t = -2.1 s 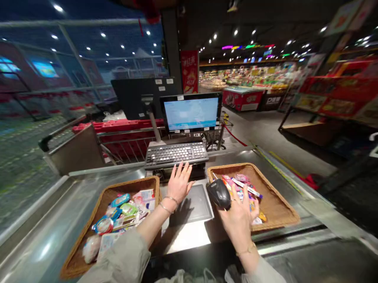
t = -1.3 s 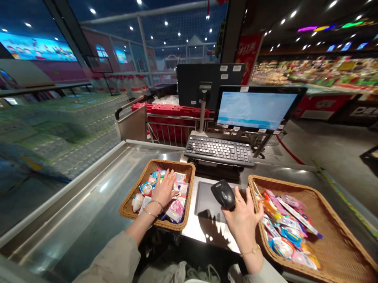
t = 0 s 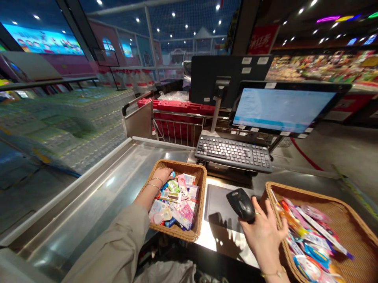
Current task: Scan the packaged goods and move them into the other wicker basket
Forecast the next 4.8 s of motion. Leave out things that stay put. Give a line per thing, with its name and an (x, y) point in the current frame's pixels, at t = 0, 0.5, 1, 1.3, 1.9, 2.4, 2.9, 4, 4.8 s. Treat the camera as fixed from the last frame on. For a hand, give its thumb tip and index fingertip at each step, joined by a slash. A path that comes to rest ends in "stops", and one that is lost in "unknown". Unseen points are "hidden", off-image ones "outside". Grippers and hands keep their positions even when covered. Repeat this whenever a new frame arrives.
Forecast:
black barcode scanner: (241, 204) (242, 202) (242, 204) (244, 206) (254, 211) (256, 212) (254, 211) (254, 213) (269, 218)
blue oval candy case: (172, 175) (174, 174) (181, 179) (181, 185) (201, 177) (223, 184) (230, 183) (232, 182) (245, 184)
left hand: (173, 177)/(173, 173) (174, 174)/(174, 172) (178, 181)/(181, 177) (178, 188)/(180, 184) (196, 180)/(196, 174) (215, 186)/(218, 181) (219, 185)/(223, 181) (221, 184)/(224, 180) (232, 185)/(235, 180)
right hand: (245, 215)/(246, 207) (244, 213)/(246, 207) (246, 216)/(248, 207) (249, 219)/(250, 210) (259, 223)/(259, 212) (262, 225)/(263, 213) (262, 225)/(259, 214) (262, 228)/(259, 217) (278, 234)/(278, 215)

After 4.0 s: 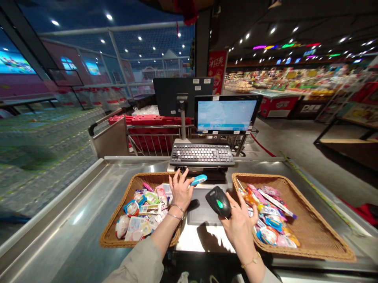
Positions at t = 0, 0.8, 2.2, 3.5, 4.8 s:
black barcode scanner: (219, 202) (230, 203) (287, 217) (249, 202) (205, 196)
blue oval candy case: (198, 180) (205, 178) (239, 186) (276, 202) (276, 202)
left hand: (192, 185)/(194, 180) (200, 183)/(202, 178) (241, 188)/(244, 183) (219, 197)/(213, 178) (150, 195)/(151, 189)
right hand: (225, 213)/(223, 204) (237, 214)/(236, 198) (291, 227)/(293, 219) (252, 209)/(253, 200) (207, 205)/(209, 199)

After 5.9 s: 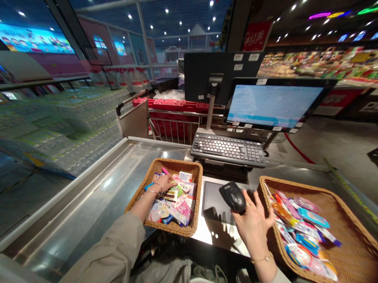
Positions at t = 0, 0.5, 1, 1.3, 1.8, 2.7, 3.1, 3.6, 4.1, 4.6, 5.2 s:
black barcode scanner: (233, 197) (235, 199) (238, 201) (240, 201) (240, 199) (245, 201) (247, 202) (250, 204) (269, 209) (318, 225) (373, 248)
green oval candy case: (177, 189) (182, 186) (183, 188) (187, 179) (204, 175) (223, 176) (224, 177) (225, 177) (240, 180) (263, 189) (286, 207)
left hand: (176, 183)/(172, 183) (180, 185)/(179, 183) (181, 189)/(181, 188) (183, 181)/(184, 178) (198, 178)/(200, 174) (216, 180)/(219, 176) (218, 181)/(220, 178) (221, 182)/(223, 178) (235, 184)/(238, 180) (262, 193)/(266, 190) (287, 209)/(297, 207)
right hand: (237, 208)/(238, 201) (239, 210)/(240, 202) (242, 212)/(243, 203) (244, 211)/(244, 205) (247, 211)/(245, 201) (253, 213)/(250, 202) (255, 216)/(251, 204) (259, 219)/(253, 206) (277, 223)/(278, 208) (318, 236)/(325, 227) (373, 260)/outside

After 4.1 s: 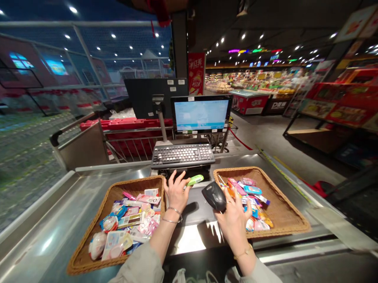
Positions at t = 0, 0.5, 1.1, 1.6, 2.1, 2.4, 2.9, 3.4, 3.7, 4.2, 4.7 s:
black barcode scanner: (214, 197) (244, 195) (272, 198) (276, 199) (230, 189) (203, 189) (178, 196) (172, 199) (174, 199) (176, 197) (171, 198)
green oval candy case: (196, 180) (213, 182) (232, 191) (267, 214) stops
long pink candy box: (149, 200) (149, 200) (149, 200) (149, 200) (149, 200) (149, 200) (149, 200) (149, 200) (149, 200) (153, 201) (141, 201)
left hand: (189, 185)/(191, 181) (209, 185)/(211, 182) (229, 191)/(233, 187) (237, 192)/(241, 184) (206, 191)/(207, 185) (177, 195)/(178, 188) (140, 210)/(143, 201) (141, 209)/(145, 201) (150, 207)/(149, 203) (155, 203)/(157, 195) (143, 205)/(144, 195)
right hand: (220, 206)/(219, 193) (244, 203)/(248, 195) (272, 205)/(278, 200) (273, 206)/(278, 202) (228, 197)/(231, 197) (205, 199)/(207, 194) (181, 205)/(182, 203) (175, 209)/(176, 205) (177, 208)/(178, 205) (178, 207)/(179, 203) (175, 207)/(175, 203)

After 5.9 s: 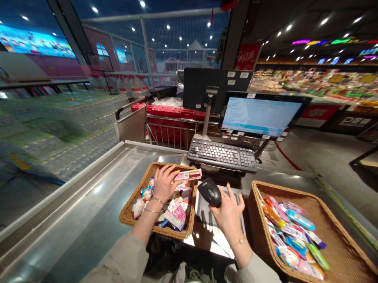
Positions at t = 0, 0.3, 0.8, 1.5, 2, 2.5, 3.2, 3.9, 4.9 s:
black barcode scanner: (210, 192) (213, 191) (217, 191) (225, 191) (251, 190) (297, 202) (344, 232) (327, 218) (218, 184)
long pink candy box: (188, 175) (198, 176) (205, 176) (213, 174) (229, 178) (254, 185) (281, 214) (281, 209) (281, 209)
left hand: (180, 181)/(179, 172) (189, 181)/(190, 172) (196, 181)/(198, 172) (206, 180)/(207, 171) (223, 182)/(224, 173) (249, 188)/(251, 178) (278, 214)/(282, 205) (270, 203)/(271, 192) (173, 186)/(175, 178)
right hand: (215, 202)/(213, 196) (219, 202)/(216, 195) (223, 203)/(220, 195) (231, 202)/(229, 194) (254, 201)/(255, 195) (289, 209)/(293, 215) (340, 241)/(339, 244) (320, 226)/(322, 235) (220, 193)/(223, 194)

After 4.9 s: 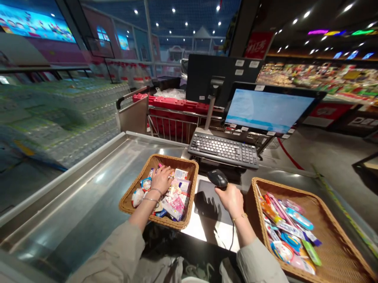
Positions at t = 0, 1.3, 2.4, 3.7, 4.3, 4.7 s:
black barcode scanner: (218, 178) (218, 180) (220, 181) (213, 180) (211, 182) (212, 183)
pale yellow and white candy packet: (174, 185) (174, 184) (176, 182) (180, 174) (191, 172) (195, 173)
left hand: (172, 178)/(174, 171) (174, 181)/(175, 181) (175, 184)/(175, 180) (178, 178)/(178, 171) (189, 177)/(187, 170) (193, 178)/(190, 171)
right hand: (219, 188)/(222, 189) (219, 188)/(221, 190) (221, 189)/(223, 191) (215, 190)/(215, 187) (215, 193)/(213, 187) (215, 194)/(214, 190)

